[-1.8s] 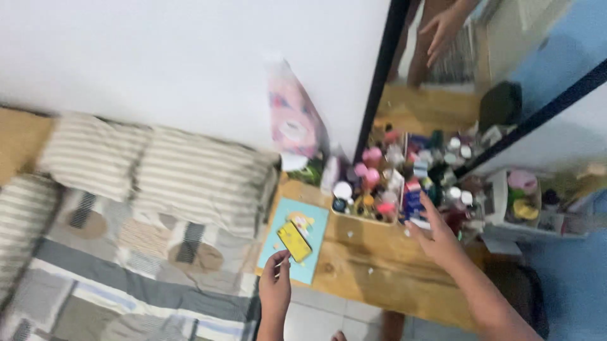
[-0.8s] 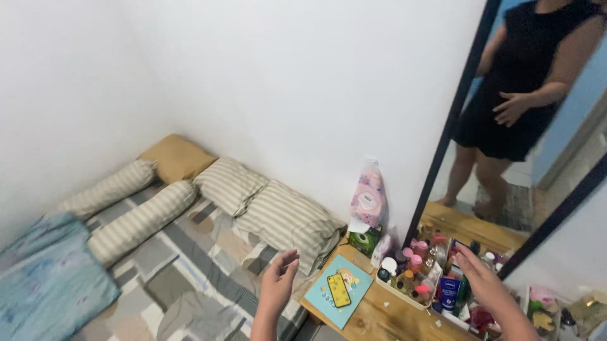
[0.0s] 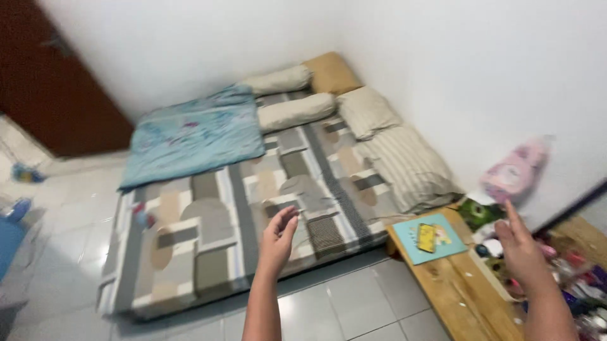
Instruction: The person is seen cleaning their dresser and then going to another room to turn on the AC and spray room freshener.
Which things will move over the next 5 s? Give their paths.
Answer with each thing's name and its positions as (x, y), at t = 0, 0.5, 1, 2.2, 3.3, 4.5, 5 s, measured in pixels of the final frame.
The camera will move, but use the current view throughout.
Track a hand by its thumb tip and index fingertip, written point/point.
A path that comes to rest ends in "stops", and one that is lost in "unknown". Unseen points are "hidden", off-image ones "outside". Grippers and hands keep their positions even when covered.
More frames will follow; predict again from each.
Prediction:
blue spray bottle with white head and pink nozzle: (143, 216) (143, 216) (143, 216) (143, 216) (143, 216) (105, 164) (30, 120)
left hand: (295, 220)/(294, 209) (102, 283)/(102, 271) (3, 337)/(5, 327) outside (45, 179)/(54, 180) (75, 158)/(85, 155) (35, 132)/(41, 121)
right hand: (497, 223)/(508, 202) (307, 179)/(319, 162) (180, 184)/(192, 165) (24, 172)/(42, 160) (125, 176)/(143, 175) (102, 161)/(113, 160) (19, 114)/(30, 112)

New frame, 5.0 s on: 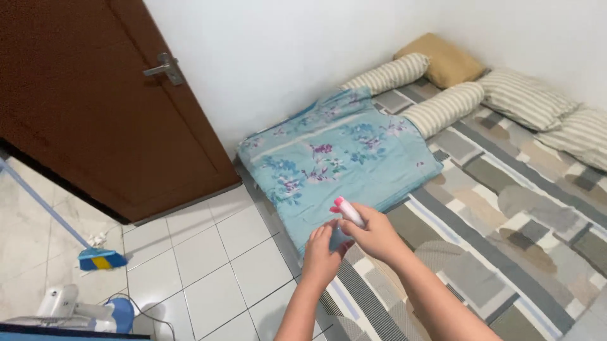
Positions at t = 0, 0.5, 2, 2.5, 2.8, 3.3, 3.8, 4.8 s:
blue spray bottle with white head and pink nozzle: (345, 226) (325, 210) outside outside outside outside outside outside
left hand: (349, 244)/(337, 221) (323, 233)/(314, 207) outside outside outside unknown
right hand: (342, 224)/(337, 212) (317, 225)/(319, 186) outside outside outside outside outside outside

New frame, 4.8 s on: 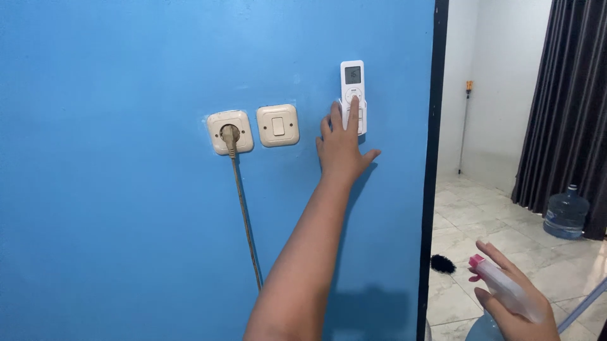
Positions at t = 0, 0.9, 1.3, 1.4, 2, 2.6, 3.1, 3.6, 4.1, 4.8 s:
blue spray bottle with white head and pink nozzle: (498, 305) outside outside outside outside outside outside (511, 222) (459, 220) (407, 243)
left hand: (378, 157)/(354, 99) (406, 301)/(396, 270) outside/(471, 326) outside outside outside (550, 232)/(537, 226) (450, 236)/(438, 232) (415, 233)/(404, 229) (396, 242)/(383, 243)
right hand: (477, 289)/(483, 253) outside outside outside outside outside outside (501, 218)/(490, 207) (452, 215)/(442, 207) (399, 236)/(391, 233)

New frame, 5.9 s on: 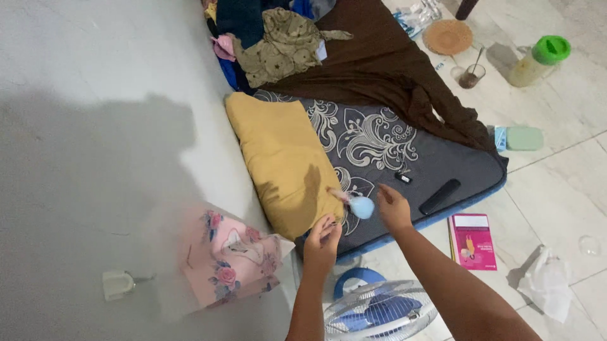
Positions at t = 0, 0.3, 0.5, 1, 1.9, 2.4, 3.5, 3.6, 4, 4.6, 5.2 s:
left hand: (339, 228)/(332, 217) (340, 236)/(331, 221) (355, 241)/(338, 218) outside unknown
right hand: (378, 194)/(380, 185) (394, 204)/(393, 187) (405, 218)/(405, 186) outside/(431, 230) unknown

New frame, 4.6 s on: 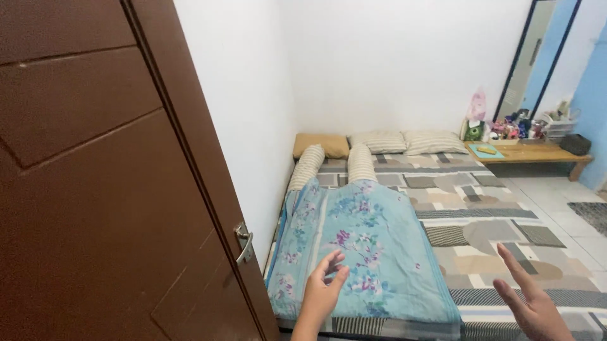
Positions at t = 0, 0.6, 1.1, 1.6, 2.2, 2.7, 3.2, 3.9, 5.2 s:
left hand: (346, 269)/(338, 252) (345, 269)/(337, 250) (354, 268)/(347, 249) (365, 267)/(360, 249) (378, 264)/(372, 247) (382, 269)/(376, 251) (380, 270)/(373, 252) (371, 273)/(364, 254) (370, 273)/(364, 255)
right hand: (492, 276)/(505, 250) (496, 279)/(508, 251) (523, 291)/(533, 260) (538, 300)/(548, 273) (555, 311)/(569, 284) (567, 320)/(574, 291) (556, 311)/(568, 285) (547, 303)/(554, 279) (543, 303)/(550, 276)

